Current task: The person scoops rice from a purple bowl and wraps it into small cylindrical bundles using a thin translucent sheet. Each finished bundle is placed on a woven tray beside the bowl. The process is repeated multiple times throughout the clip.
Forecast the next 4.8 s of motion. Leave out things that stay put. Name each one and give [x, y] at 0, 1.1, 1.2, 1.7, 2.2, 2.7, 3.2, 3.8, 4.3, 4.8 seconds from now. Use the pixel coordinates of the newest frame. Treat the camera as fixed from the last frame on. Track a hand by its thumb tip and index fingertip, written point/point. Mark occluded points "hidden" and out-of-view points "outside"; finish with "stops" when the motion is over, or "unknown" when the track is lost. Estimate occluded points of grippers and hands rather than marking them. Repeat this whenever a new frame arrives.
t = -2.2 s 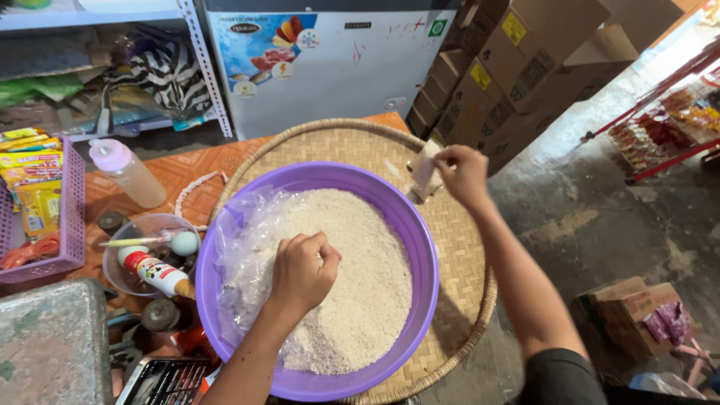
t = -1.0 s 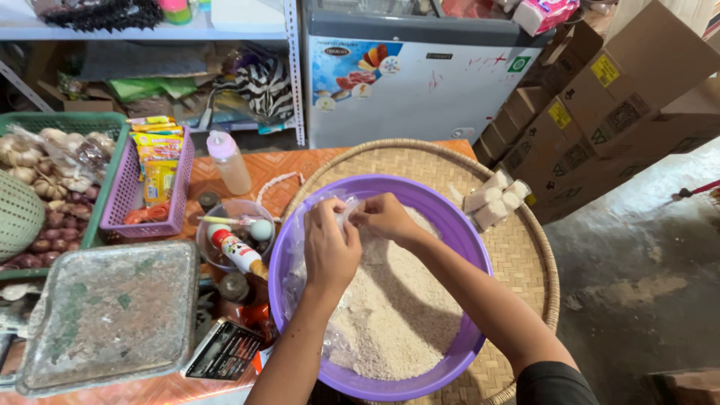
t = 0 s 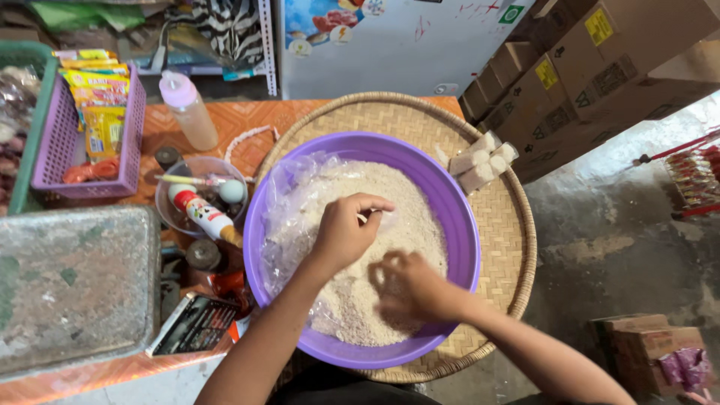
rice bundle in clear plastic: [379, 214] [382, 232] [384, 235] [386, 231] [384, 229] [375, 236] [382, 238] [381, 236] [379, 239] [374, 241]
left hand: [380, 213]/[391, 206] [377, 234]/[383, 224] [380, 235]/[386, 227] [377, 238]/[380, 238] [378, 240]/[384, 232] [379, 241]/[388, 222] [385, 248]/[391, 226] stops
right hand: [381, 301]/[376, 275] [425, 167]/[412, 173] [424, 167]/[411, 174] [424, 177]/[409, 186] [402, 229]/[393, 222] [392, 312]/[381, 295] [433, 176]/[417, 183] [429, 173]/[418, 182] [416, 196]/[406, 201] [399, 253]/[384, 241]

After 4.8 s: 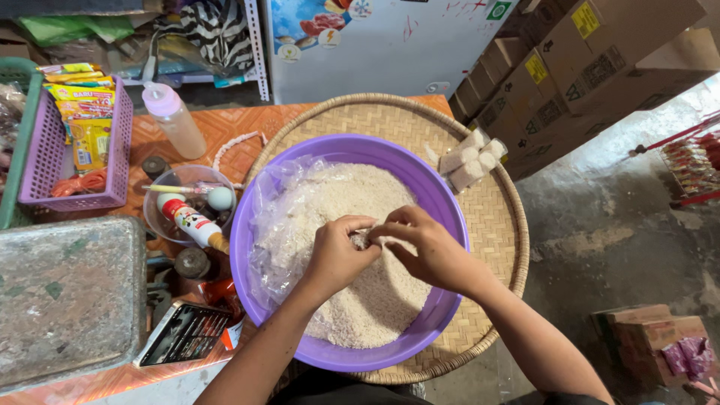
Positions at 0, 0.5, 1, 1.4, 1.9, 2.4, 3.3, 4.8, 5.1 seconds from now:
rice bundle in clear plastic: [363, 239] [380, 244] [362, 225] [362, 230] [368, 233] [370, 236] [382, 240] hidden [467, 185]
left hand: [376, 247]/[377, 227] [394, 272]/[392, 220] [391, 241]/[374, 227] [392, 241]/[376, 232] [397, 252]/[375, 231] [395, 253]/[379, 232] [393, 258]/[370, 255] [335, 168]/[344, 168] [345, 177]/[346, 167]
right hand: [388, 249]/[373, 238] [404, 251]/[399, 241] [383, 317]/[366, 274] [397, 267]/[389, 265] [401, 210]/[388, 205] [394, 224]/[381, 218] [405, 246]/[402, 238] [420, 169]/[415, 159] [354, 174]/[351, 160]

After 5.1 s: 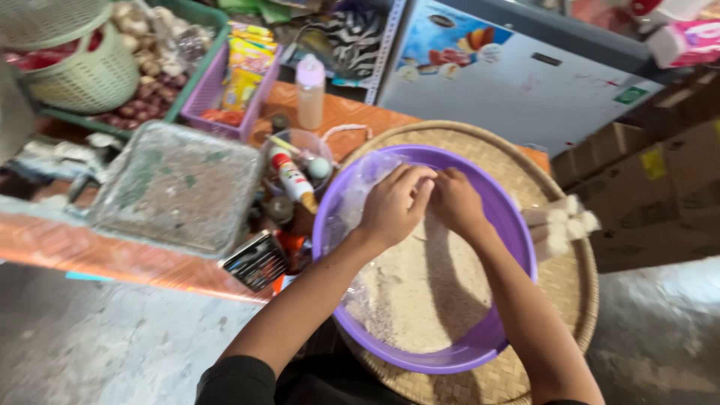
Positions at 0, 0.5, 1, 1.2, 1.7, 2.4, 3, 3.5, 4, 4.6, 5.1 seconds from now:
rice bundle in clear plastic: hidden [422, 200] [421, 191] [421, 193] [419, 204] [435, 230] [430, 234] [424, 234] stops
left hand: [429, 184]/[432, 176] [428, 215]/[422, 188] [420, 197]/[414, 177] [425, 199]/[418, 179] [415, 201]/[426, 195] [426, 227]/[439, 222] [428, 242]/[426, 247] [426, 232]/[438, 227] [425, 238]/[437, 232] [426, 246]/[428, 249] [426, 252]/[429, 243]
right hand: [428, 188]/[430, 176] [435, 189]/[432, 186] [438, 194]/[434, 189] [431, 201]/[431, 192] [423, 231]/[430, 224] [479, 204]/[460, 212] [479, 191]/[463, 196] [440, 265]/[439, 274] [447, 258]/[443, 253] [492, 187]/[470, 195] [463, 202]/[443, 208]

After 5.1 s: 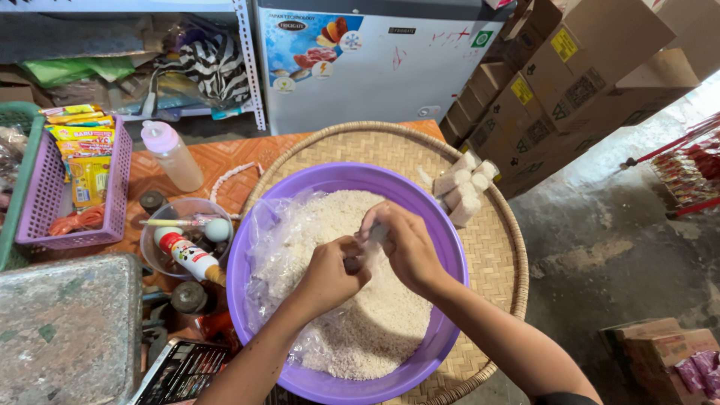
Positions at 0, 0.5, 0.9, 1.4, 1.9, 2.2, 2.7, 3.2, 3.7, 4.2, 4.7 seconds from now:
rice bundle in clear plastic: [360, 258] [360, 262] [370, 255] [355, 254] [369, 259] [366, 261] [368, 260] [371, 266] [418, 220] [455, 199] [453, 194]
left hand: [368, 270]/[368, 259] [369, 261]/[377, 247] [387, 272]/[388, 261] [379, 260]/[373, 247] [386, 277]/[383, 255] [385, 277]/[381, 262] [388, 275]/[381, 259] [387, 284]/[386, 269] [376, 274]/[375, 265] [365, 254]/[368, 236] [355, 244]/[358, 229]
right hand: [382, 213]/[365, 227] [379, 271]/[375, 264] [395, 251]/[387, 231] [396, 329]/[385, 317] [400, 225]/[388, 219] [401, 226]/[388, 221] [390, 263]/[375, 248] [390, 277]/[379, 261] [438, 228]/[433, 222] [461, 196]/[466, 193] [454, 184]/[458, 177]

